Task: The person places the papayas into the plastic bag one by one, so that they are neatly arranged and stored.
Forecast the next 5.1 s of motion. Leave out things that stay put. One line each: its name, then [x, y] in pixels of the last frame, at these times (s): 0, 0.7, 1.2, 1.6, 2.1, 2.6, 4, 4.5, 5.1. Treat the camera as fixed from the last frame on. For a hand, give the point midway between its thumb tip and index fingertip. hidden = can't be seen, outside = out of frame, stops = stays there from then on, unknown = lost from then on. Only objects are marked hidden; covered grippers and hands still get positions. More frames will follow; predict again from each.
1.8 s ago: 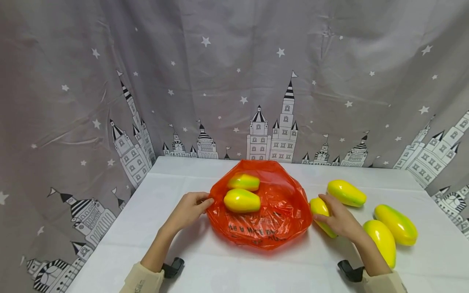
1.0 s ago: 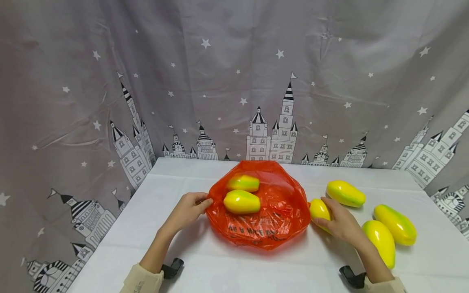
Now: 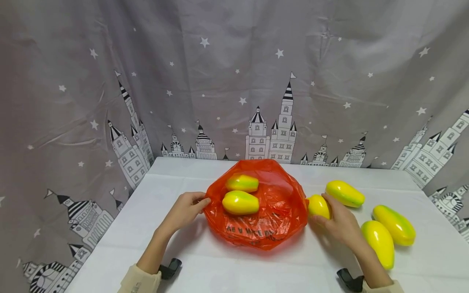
yellow-green papaya: [319, 209] [321, 207] [316, 204] [311, 204] [295, 207] [275, 210] [239, 218] stops
right hand: [309, 205] [310, 201] [304, 201] [299, 201] [282, 204] [261, 207] [230, 216] stops

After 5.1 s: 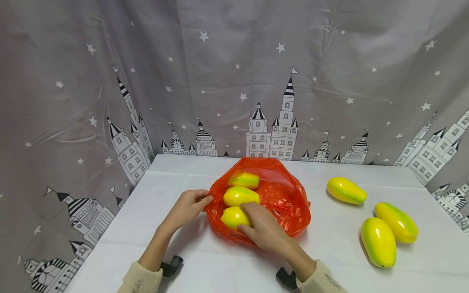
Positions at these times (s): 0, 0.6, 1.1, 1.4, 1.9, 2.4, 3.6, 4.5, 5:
right hand: [230, 215] [228, 216] [228, 215] [229, 215] [232, 214] [240, 215] [269, 218] [301, 221] [331, 221]

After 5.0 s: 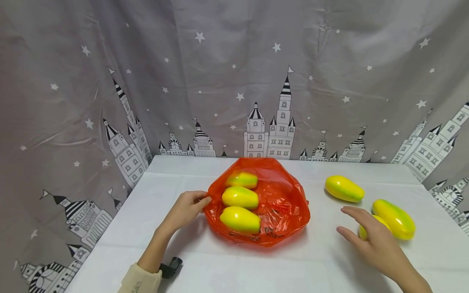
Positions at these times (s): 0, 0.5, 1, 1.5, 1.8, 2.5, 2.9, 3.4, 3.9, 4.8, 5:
yellow-green papaya: [370, 228] [370, 228] [378, 236] [373, 236] [371, 237] [366, 238] [365, 238] [364, 237] [362, 232] [345, 225] [342, 221]
right hand: [329, 219] [347, 222] [356, 221] [358, 223] [354, 227] [351, 231] [350, 232] [350, 230] [348, 228] [332, 219] [328, 216]

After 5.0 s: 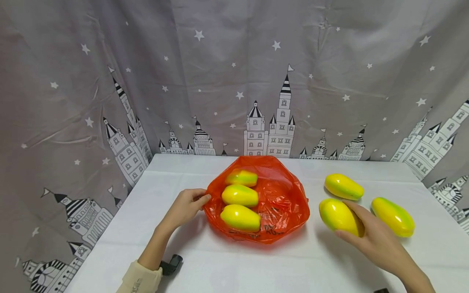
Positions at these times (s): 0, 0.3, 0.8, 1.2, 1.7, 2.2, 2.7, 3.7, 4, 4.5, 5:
yellow-green papaya: [341, 218] [331, 214] [305, 207] [285, 200] [268, 192] [265, 186] [264, 185] [269, 184] stops
right hand: [327, 214] [317, 209] [293, 205] [276, 200] [258, 192] [257, 185] [257, 182] [261, 181] [262, 180] [260, 181] [259, 181]

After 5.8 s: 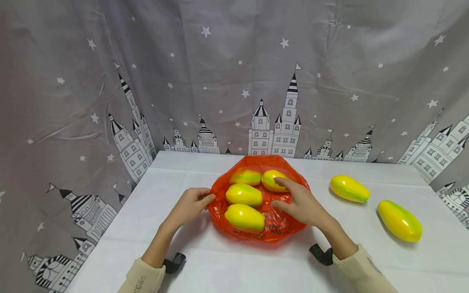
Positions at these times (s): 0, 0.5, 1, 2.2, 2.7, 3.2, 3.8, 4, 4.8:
right hand: [264, 190] [276, 196] [288, 198] [330, 190] [333, 185] stops

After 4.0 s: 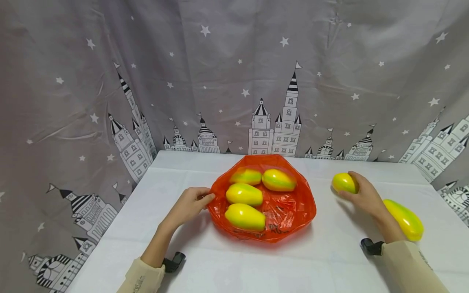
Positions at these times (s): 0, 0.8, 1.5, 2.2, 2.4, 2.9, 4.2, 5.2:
yellow-green papaya: [345, 184] [345, 188] [348, 190] [347, 193] [345, 193] [343, 193] [325, 192] [288, 192]
right hand: [334, 181] [335, 183] [337, 184] [336, 186] [335, 186] [332, 188] [311, 189] [277, 190]

